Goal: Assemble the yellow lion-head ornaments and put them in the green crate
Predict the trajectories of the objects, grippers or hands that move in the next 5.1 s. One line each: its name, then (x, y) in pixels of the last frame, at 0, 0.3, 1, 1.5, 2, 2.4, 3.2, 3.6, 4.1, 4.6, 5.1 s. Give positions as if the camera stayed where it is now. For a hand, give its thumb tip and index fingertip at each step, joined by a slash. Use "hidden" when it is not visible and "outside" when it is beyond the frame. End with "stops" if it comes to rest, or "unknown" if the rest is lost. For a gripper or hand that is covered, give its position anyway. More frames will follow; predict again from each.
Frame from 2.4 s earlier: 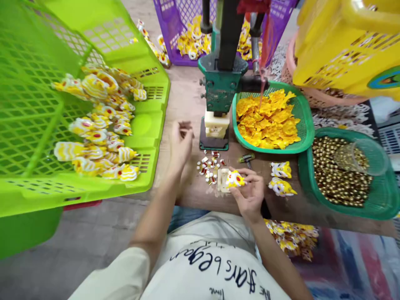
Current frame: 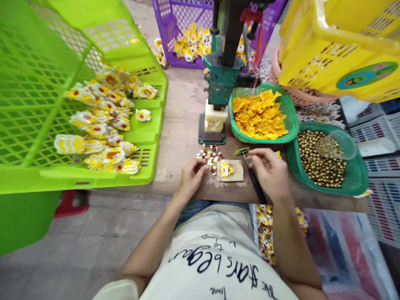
small black-handled hammer: (253, 175) (253, 175) (253, 175) (253, 175) (253, 175) (250, 170) (242, 186) (244, 185) (247, 164) stops
small red and white insert: hidden (213, 166) (222, 159) (226, 162) (226, 162) (224, 164) (224, 163) (225, 162) hidden hidden hidden
left hand: (210, 166)/(208, 164) (215, 166)/(211, 168) (226, 153)/(220, 157) (225, 159)/(222, 164) (225, 161)/(220, 167) (226, 163)/(219, 167) (226, 163)/(220, 166) (226, 162)/(220, 165) (220, 161)/(215, 162) (218, 167)/(224, 158) (231, 170)/(235, 164)
right hand: (251, 158)/(246, 156) (216, 171)/(212, 167) (224, 162)/(223, 161) (227, 164)/(226, 162) (228, 164)/(225, 163) (253, 180)/(253, 177) (249, 201)/(247, 207) (250, 199)/(248, 206) (275, 177)/(273, 169) (299, 165)/(293, 162) (299, 168)/(295, 165)

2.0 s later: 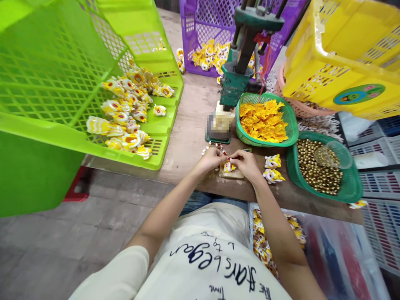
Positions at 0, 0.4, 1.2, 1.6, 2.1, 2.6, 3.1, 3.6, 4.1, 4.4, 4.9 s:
yellow and white lion-head ornament: (229, 167) (229, 167) (228, 166) (229, 165) (226, 160) (225, 160) (231, 167) (238, 167) (234, 165) (237, 167) (235, 169)
small black-handled hammer: (248, 151) (250, 168) (243, 177) (244, 177) (248, 160) stops
small gold bead: hidden hidden hidden hidden hidden hidden hidden (289, 169) (253, 170) (248, 172) (246, 173)
left hand: (228, 157)/(224, 162) (229, 159)/(222, 161) (230, 159)/(223, 161) (229, 158)/(224, 160) (225, 153)/(220, 154) (222, 159)/(228, 153) (233, 163)/(238, 159) (246, 165)/(243, 156) (242, 166)/(238, 155) (246, 168)/(240, 159) (244, 171)/(240, 163)
right hand: (230, 160)/(228, 159) (252, 179)/(253, 177) (248, 193)/(245, 201) (248, 193)/(246, 201) (273, 176)/(272, 169) (297, 170)/(292, 168) (297, 172)/(294, 169) (291, 169)/(286, 165) (252, 174)/(252, 168) (248, 176)/(246, 169) (247, 176)/(244, 171)

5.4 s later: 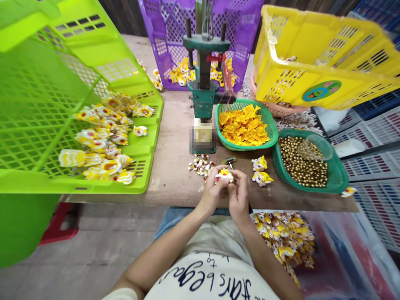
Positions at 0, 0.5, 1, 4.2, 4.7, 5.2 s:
yellow and white lion-head ornament: (224, 176) (241, 172) (246, 176) hidden hidden hidden
purple plastic crate: (200, 43) (200, 43) (200, 43) hidden (199, 56) (199, 56)
left hand: (228, 177)/(230, 166) (234, 139)/(240, 132) (239, 132)/(238, 130) unknown
right hand: (230, 183)/(229, 172) (245, 176)/(246, 164) (248, 179)/(248, 169) unknown

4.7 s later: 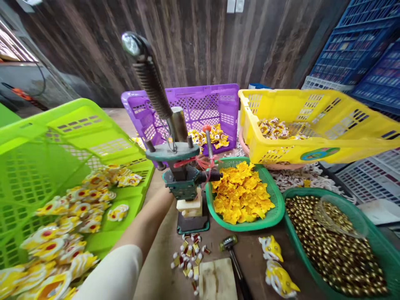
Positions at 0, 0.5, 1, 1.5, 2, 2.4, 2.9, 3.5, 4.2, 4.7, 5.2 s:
yellow lion jaw piece: hidden (159, 181) (176, 278) outside outside outside outside outside (196, 287) (196, 286) (198, 290)
yellow lion-head back piece: hidden hidden hidden hidden hidden hidden hidden hidden hidden (255, 189) (242, 204)

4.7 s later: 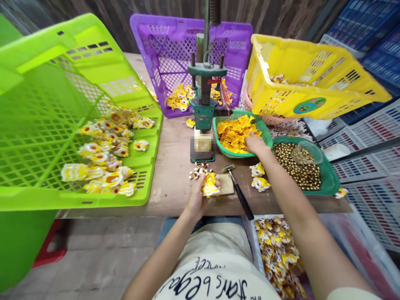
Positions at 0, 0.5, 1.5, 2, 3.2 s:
yellow and white lion-head ornament: (211, 185) (212, 185) (218, 193) (224, 194) (227, 193)
yellow lion jaw piece: (211, 178) (213, 178) (218, 185) hidden hidden
yellow lion-head back piece: (251, 135) (242, 139) (233, 184) (227, 188) (229, 190)
left hand: (205, 172)/(215, 175) (206, 171)/(218, 173) (216, 180)/(222, 181) (222, 187)/(226, 183) (229, 189)/(230, 188)
right hand: (244, 148)/(245, 143) (240, 140)/(241, 140) (230, 191)/(233, 179) (227, 194)/(232, 186) (230, 196)/(233, 192)

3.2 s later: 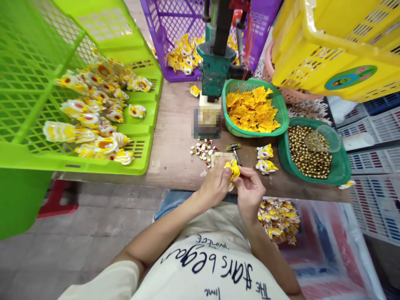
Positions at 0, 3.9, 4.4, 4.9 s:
yellow and white lion-head ornament: (232, 172) (205, 122) (205, 122) (203, 125)
left hand: (235, 168)/(235, 166) (196, 114)/(199, 107) (196, 120)/(193, 117) (210, 128)/(200, 126)
right hand: (235, 175)/(238, 171) (203, 142)/(210, 143) unknown

